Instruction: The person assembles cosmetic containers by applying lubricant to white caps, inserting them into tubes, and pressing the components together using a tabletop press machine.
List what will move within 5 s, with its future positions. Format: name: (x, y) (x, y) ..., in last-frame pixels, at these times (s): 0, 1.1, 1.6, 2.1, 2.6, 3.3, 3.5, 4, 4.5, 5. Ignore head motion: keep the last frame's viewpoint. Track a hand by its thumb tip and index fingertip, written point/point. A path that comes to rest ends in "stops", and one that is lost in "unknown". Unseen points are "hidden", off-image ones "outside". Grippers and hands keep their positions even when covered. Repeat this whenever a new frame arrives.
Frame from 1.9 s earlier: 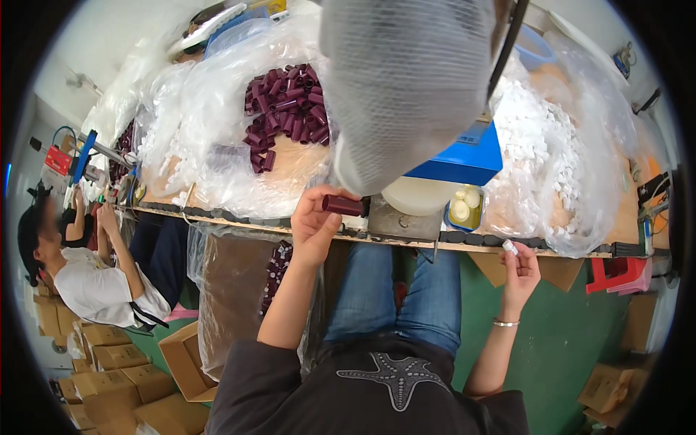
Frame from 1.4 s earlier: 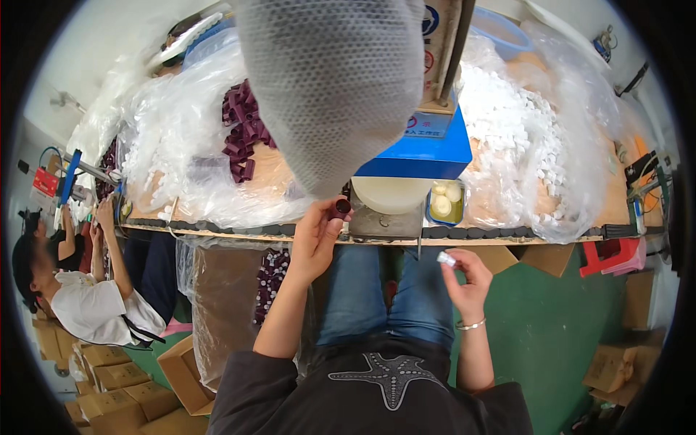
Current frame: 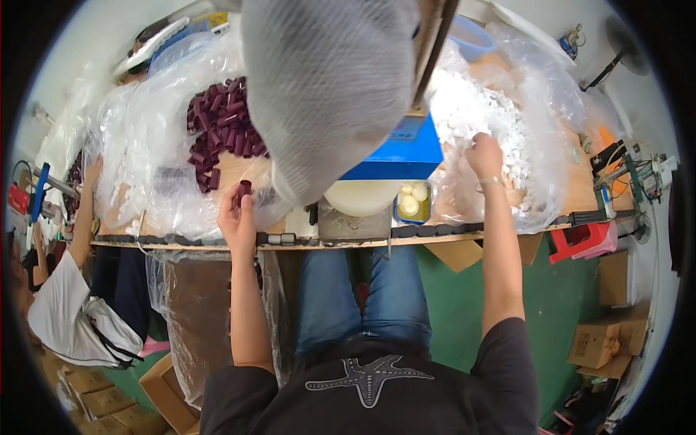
purple tube: (244, 191) (326, 221) (338, 228) (344, 228) (351, 225) (349, 226) (347, 226) (351, 226) (347, 223) (237, 304)
white plastic cap: hidden hidden hidden (516, 179) (409, 206) (355, 221) (354, 220) (352, 221) (348, 217) (242, 299)
left hand: (246, 198)/(241, 185) (327, 233)/(324, 214) (356, 227)/(352, 217) (364, 228)/(353, 224) (360, 227)/(353, 207) (355, 230)/(346, 223) (353, 231)/(345, 223) (359, 238)/(339, 217) (356, 229)/(347, 210) (243, 307)/(235, 302)
right hand: (466, 148)/(471, 143) (408, 264)/(412, 243) (508, 203)/(510, 198) (516, 183)/(518, 177) (419, 210)/(419, 205) (360, 218)/(365, 201) (354, 224)/(359, 213) (382, 265)/(390, 231) (452, 188)/(451, 181) (454, 150)/(451, 147)

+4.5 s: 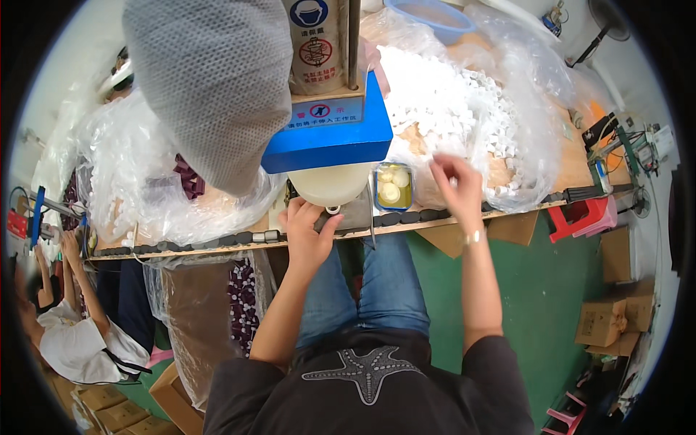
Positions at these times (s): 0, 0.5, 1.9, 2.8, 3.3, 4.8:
purple tube: (332, 213) (234, 302) hidden hidden hidden hidden
purple tube: hidden hidden hidden (229, 160) (283, 201) (335, 216)
white plastic cap: (333, 208) (238, 296) hidden hidden hidden hidden
white plastic cap: hidden hidden (500, 169) (399, 191) (424, 187) (343, 208)
left hand: (342, 219)/(331, 200) (240, 304)/(232, 300) (245, 156)/(240, 147) (242, 164)/(230, 148) (289, 207)/(286, 188) (342, 220)/(337, 202)
right hand: (438, 171)/(436, 164) (440, 134)/(437, 130) (499, 174)/(502, 166) (407, 198)/(407, 194) (431, 190)/(427, 190) (350, 202)/(359, 170)

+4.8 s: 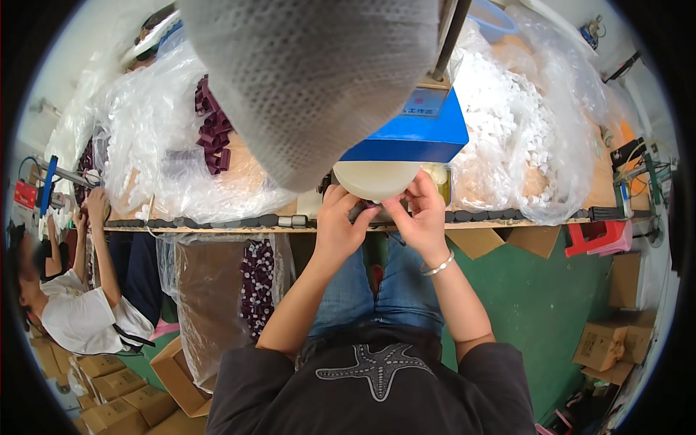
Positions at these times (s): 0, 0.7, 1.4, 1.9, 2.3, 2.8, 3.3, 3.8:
white plastic cap: (377, 201) (370, 199) (358, 197) hidden hidden hidden hidden hidden
white plastic cap: hidden hidden hidden hidden (434, 160) (369, 205) stops
left hand: (373, 212)/(370, 193) (375, 216)/(365, 194) (371, 210)/(366, 190) (239, 288)/(233, 288) (233, 160)/(229, 151) (245, 161)/(243, 146) (240, 154)/(236, 141) (240, 153)/(233, 138)
right hand: (386, 195)/(398, 162) (373, 218)/(386, 179) (465, 155)/(466, 150) (443, 136)/(444, 136) (433, 163)/(433, 157) (374, 206)/(372, 198) (369, 210)/(369, 200) (537, 192)/(536, 181)

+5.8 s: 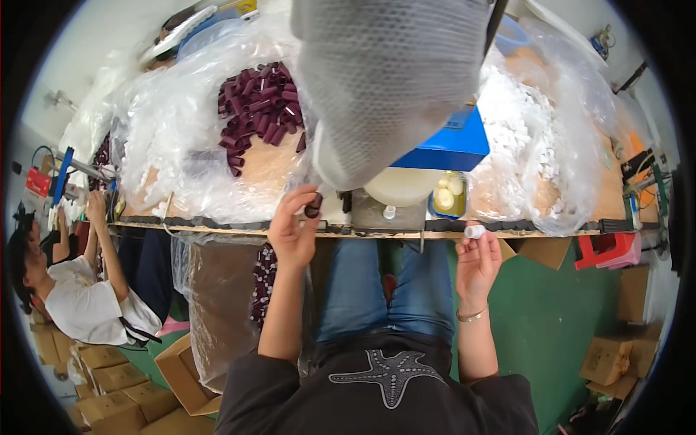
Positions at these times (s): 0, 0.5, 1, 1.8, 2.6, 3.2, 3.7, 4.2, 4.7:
purple tube: (313, 206) (329, 211) (343, 219) (375, 212) (384, 212) (385, 214) (384, 213) (375, 214) (365, 215)
white plastic cap: (474, 231) (449, 191) (499, 196) (472, 228) (430, 214) (407, 210) (388, 206) (379, 208) (369, 209)
left hand: (316, 213)/(309, 194) (331, 221)/(321, 194) (348, 224)/(344, 208) (387, 215)/(388, 201) (390, 219)/(388, 197) (389, 218)/(385, 201) (383, 221)/(383, 201) (380, 232)/(365, 208) (372, 227)/(365, 211)
right hand: (484, 237)/(479, 229) (451, 200)/(453, 195) (485, 192)/(486, 190) (477, 232)/(489, 220) (438, 217)/(441, 202) (408, 204)/(419, 175) (385, 217)/(394, 196) (474, 202)/(481, 188) (463, 143)/(467, 141)

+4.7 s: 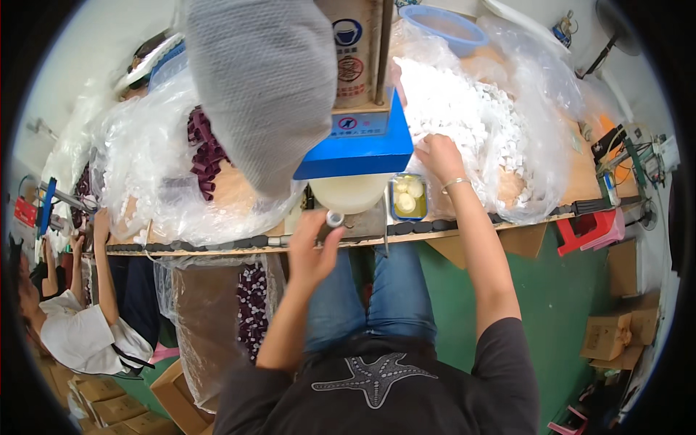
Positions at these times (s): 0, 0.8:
left hand: (339, 235)/(331, 220) (248, 159)/(242, 147)
right hand: (427, 148)/(431, 146) (410, 179)/(408, 173)

